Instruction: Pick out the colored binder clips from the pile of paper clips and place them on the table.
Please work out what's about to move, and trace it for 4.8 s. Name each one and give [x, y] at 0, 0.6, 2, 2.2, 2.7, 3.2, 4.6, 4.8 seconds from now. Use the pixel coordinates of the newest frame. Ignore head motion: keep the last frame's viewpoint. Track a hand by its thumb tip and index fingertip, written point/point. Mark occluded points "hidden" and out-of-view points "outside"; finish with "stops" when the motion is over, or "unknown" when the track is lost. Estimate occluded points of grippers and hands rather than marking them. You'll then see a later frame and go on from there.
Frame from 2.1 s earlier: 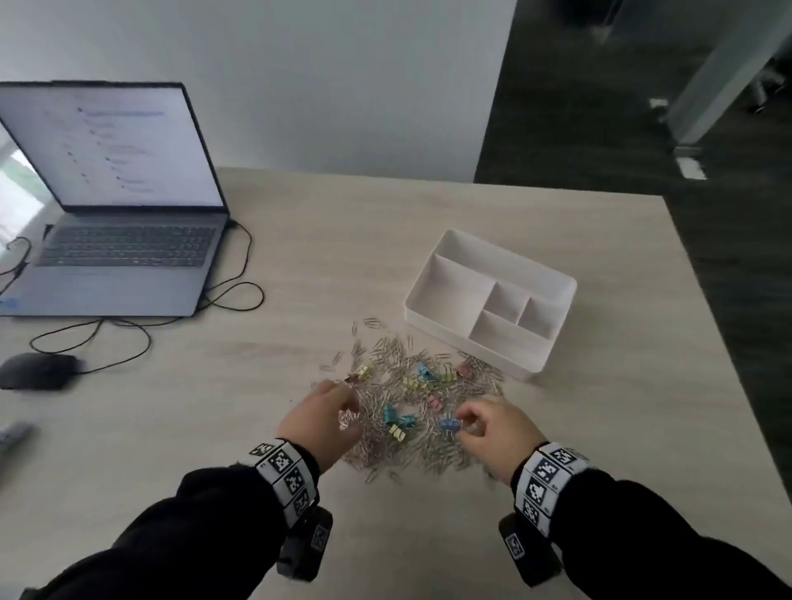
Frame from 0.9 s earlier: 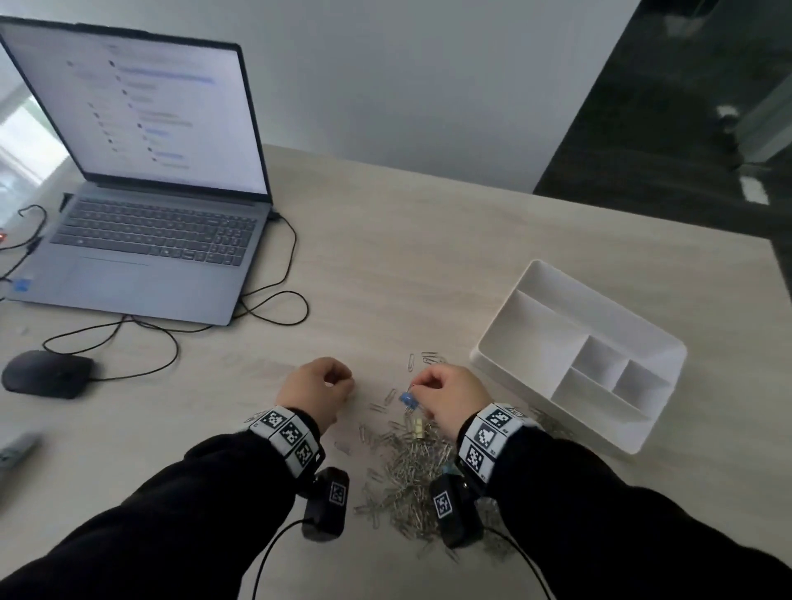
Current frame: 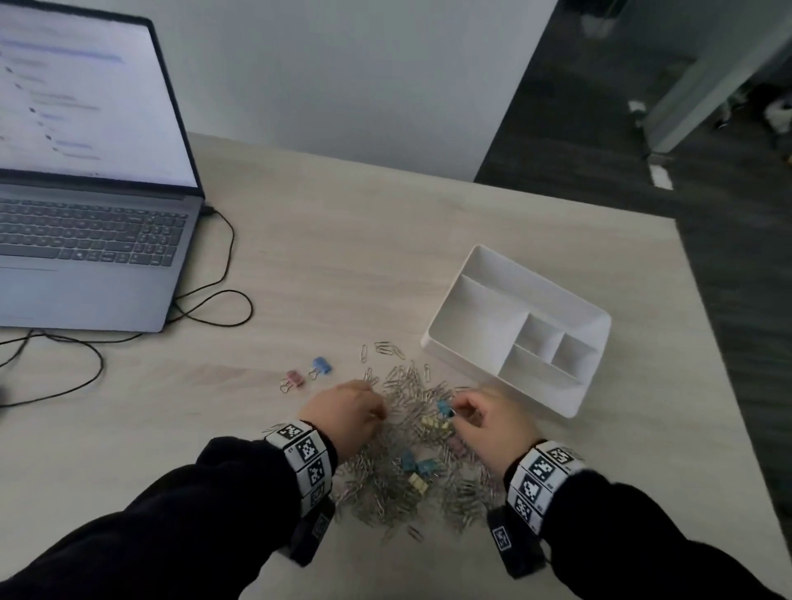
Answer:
yellow binder clip: [374, 415] [366, 417] hidden hidden [300, 361] stops
teal binder clip: [444, 408] [450, 406] [321, 355] stops
pink binder clip: [490, 411] [490, 411] [490, 411] [490, 411] [490, 411] [490, 411] [476, 431] [458, 432]
left hand: [381, 413]/[390, 412] [382, 415]/[387, 420] [309, 373]/[314, 360] [293, 370]/[303, 362] [357, 439]/[372, 410] [405, 466]/[416, 464] [412, 389]/[410, 397] [426, 406]/[434, 394]
right hand: [452, 416]/[447, 408] [452, 420]/[449, 416] [335, 376]/[321, 365] [353, 374]/[338, 361] [460, 416]/[453, 416] [521, 449]/[514, 442] [481, 417]/[481, 420] [466, 414]/[465, 417]

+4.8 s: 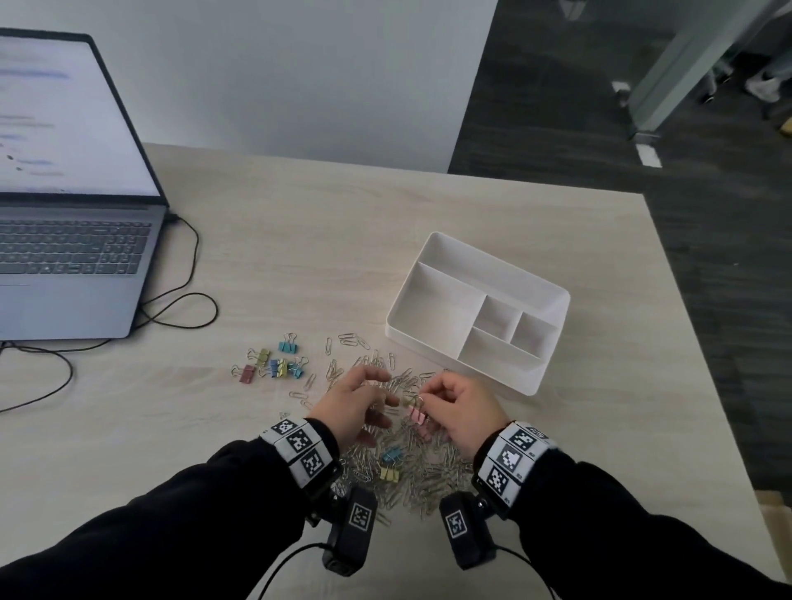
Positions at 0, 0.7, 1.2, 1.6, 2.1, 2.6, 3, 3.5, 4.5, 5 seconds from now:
pink binder clip: [417, 416] hidden hidden [220, 380] stops
pink binder clip: [424, 432] [421, 433] [413, 428] [416, 443] [443, 460] [378, 434] [316, 411] [248, 386] stops
yellow binder clip: [389, 474] [389, 474] [389, 474] [389, 474] [392, 469] hidden hidden hidden [213, 416] [213, 416]
left hand: [383, 392]/[392, 380] [312, 401]/[305, 390] [240, 393]/[246, 374] [360, 447]/[370, 426] [400, 470]/[405, 460] [375, 455]/[378, 424] [275, 423]/[279, 412] [240, 411]/[233, 383] [351, 397]/[344, 355] [392, 408]/[376, 348]
right hand: [422, 397]/[420, 400] [417, 430]/[422, 425] [410, 428]/[413, 434] [416, 447]/[416, 447] [445, 459]/[445, 459] [391, 443]/[383, 439] [397, 439]/[390, 435] [455, 443]/[464, 419] [475, 410]/[482, 379] [443, 417]/[444, 371]

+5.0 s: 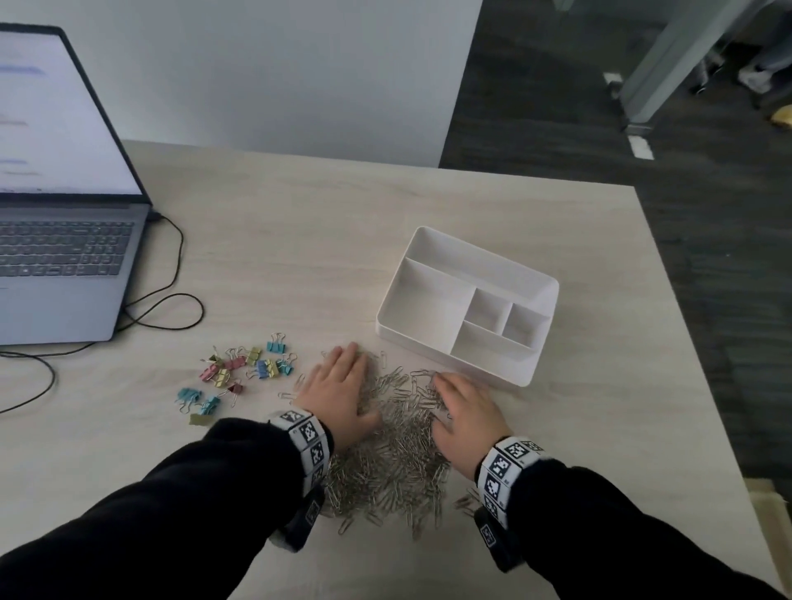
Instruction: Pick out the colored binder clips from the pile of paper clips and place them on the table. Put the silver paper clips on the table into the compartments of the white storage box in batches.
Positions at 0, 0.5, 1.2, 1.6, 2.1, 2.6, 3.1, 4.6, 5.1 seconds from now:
pile of silver paper clips: [394, 448] [390, 452] [379, 459] [380, 451] [386, 454] [378, 460] [378, 460] [390, 449] [399, 464]
left hand: [383, 407]/[365, 347] [375, 403]/[355, 345] [346, 450]/[323, 385] [334, 466]/[307, 399] [354, 498]/[336, 419] [287, 489]/[278, 471] [267, 477]/[265, 428] [374, 491]/[376, 438] [385, 450]/[389, 435]
right hand: [434, 415]/[435, 368] [408, 419]/[401, 374] [375, 413]/[377, 359] [418, 428]/[415, 381] [420, 474]/[425, 414] [443, 518]/[453, 483] [488, 455]/[495, 455] [423, 483]/[417, 429] [439, 459]/[432, 448]

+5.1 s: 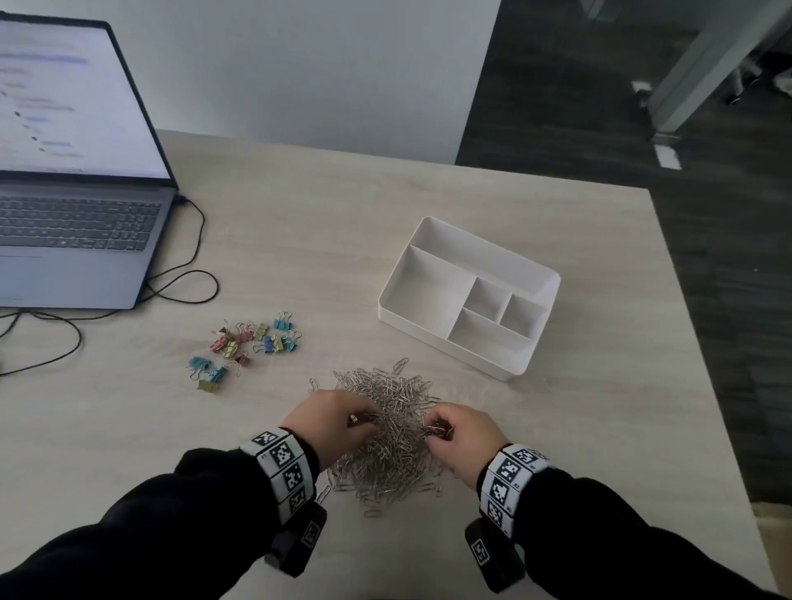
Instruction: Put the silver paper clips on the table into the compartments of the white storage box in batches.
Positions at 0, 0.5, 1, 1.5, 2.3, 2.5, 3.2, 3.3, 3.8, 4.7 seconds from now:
pile of silver paper clips: [386, 435] [414, 445] [414, 445] [414, 445] [391, 440] [382, 437] [388, 441] [390, 442] [394, 451] [394, 451]
bunch of silver paper clips: [398, 424] [446, 378] [487, 342] [481, 345] [481, 345] [481, 345] [481, 345] [481, 345] [481, 345] hidden
bunch of silver paper clips: hidden hidden hidden hidden hidden hidden [390, 435] [397, 432] [428, 386] [494, 335]
left hand: [376, 425]/[382, 412] [432, 368]/[439, 364] [480, 329]/[496, 327] [472, 339]/[481, 338] [364, 449]/[370, 387] [369, 480]/[344, 379] [369, 435]/[372, 426] [372, 432]/[372, 428] [417, 383]/[416, 377] [474, 321]/[482, 320]
right hand: [428, 438]/[423, 428] [470, 385]/[469, 378] [512, 343]/[501, 334] [513, 352]/[505, 344] [419, 445]/[415, 393] [406, 475]/[422, 391] [422, 442]/[414, 433] [426, 439]/[420, 433] [493, 381]/[491, 374] [504, 361]/[495, 352]

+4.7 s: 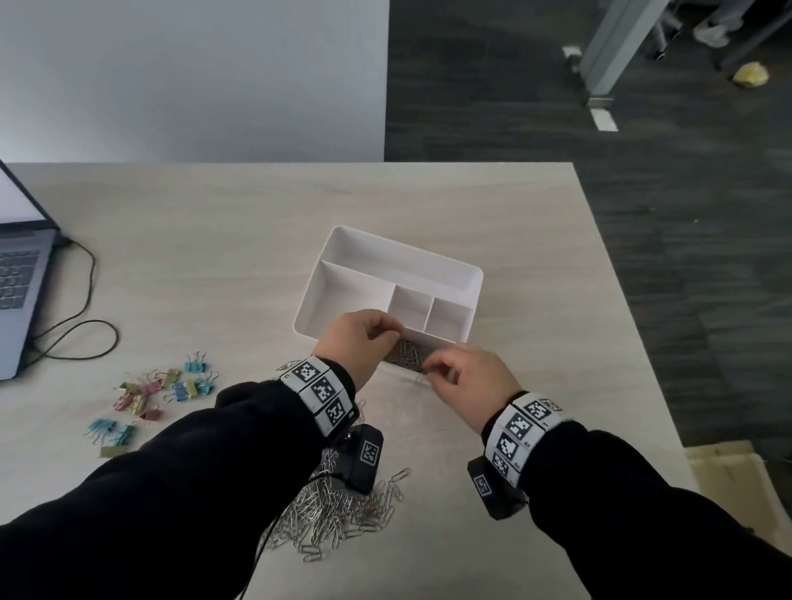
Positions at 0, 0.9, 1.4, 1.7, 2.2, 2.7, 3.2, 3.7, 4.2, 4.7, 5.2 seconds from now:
pile of silver paper clips: [334, 505] [334, 505] [334, 505] [305, 485] [321, 496] [330, 502] [330, 502] [330, 502] [330, 502] [324, 503] [305, 499]
bunch of silver paper clips: [408, 353] [394, 368] [394, 368] [394, 368] [394, 368] [394, 368] hidden hidden hidden hidden hidden
bunch of silver paper clips: hidden hidden hidden hidden [341, 463] [385, 438] [415, 354] stops
left hand: [395, 336]/[402, 334] [272, 422]/[279, 423] [279, 503]/[252, 421] [299, 542]/[305, 429] [307, 473]/[321, 454] [315, 434]/[317, 435] [389, 343]/[392, 343] [396, 331]/[405, 325] [294, 391]/[305, 378] [307, 462]/[317, 409] [281, 478]/[268, 411]
right hand: [430, 373]/[421, 365] [400, 383]/[399, 362] [338, 459]/[356, 400] [321, 517]/[324, 421] [350, 477]/[339, 464] [395, 444]/[389, 439] [439, 359]/[434, 352] [433, 346]/[425, 342] [427, 396]/[416, 394] [377, 459]/[372, 423] [346, 479]/[336, 429]

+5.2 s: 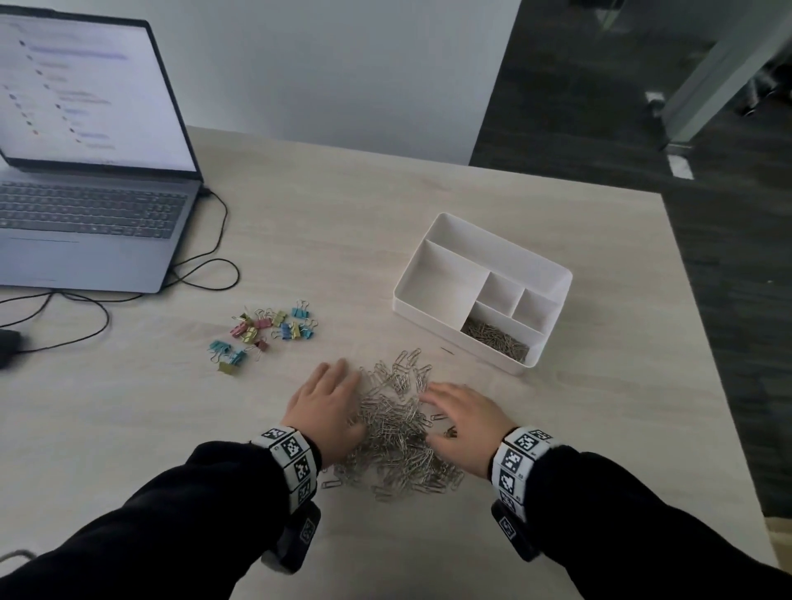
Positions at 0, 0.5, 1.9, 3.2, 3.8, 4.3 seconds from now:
pile of silver paper clips: [396, 435] [393, 435] [413, 441] stops
left hand: [367, 420]/[361, 360] [360, 470]/[366, 387] [466, 342]/[472, 335] [414, 339]/[421, 341] [364, 374]/[370, 371] [359, 405]/[357, 364]
right hand: [427, 432]/[419, 389] [428, 474]/[421, 404] [511, 359]/[510, 354] [500, 382]/[489, 376] [460, 351]/[462, 320] [483, 408]/[487, 374]

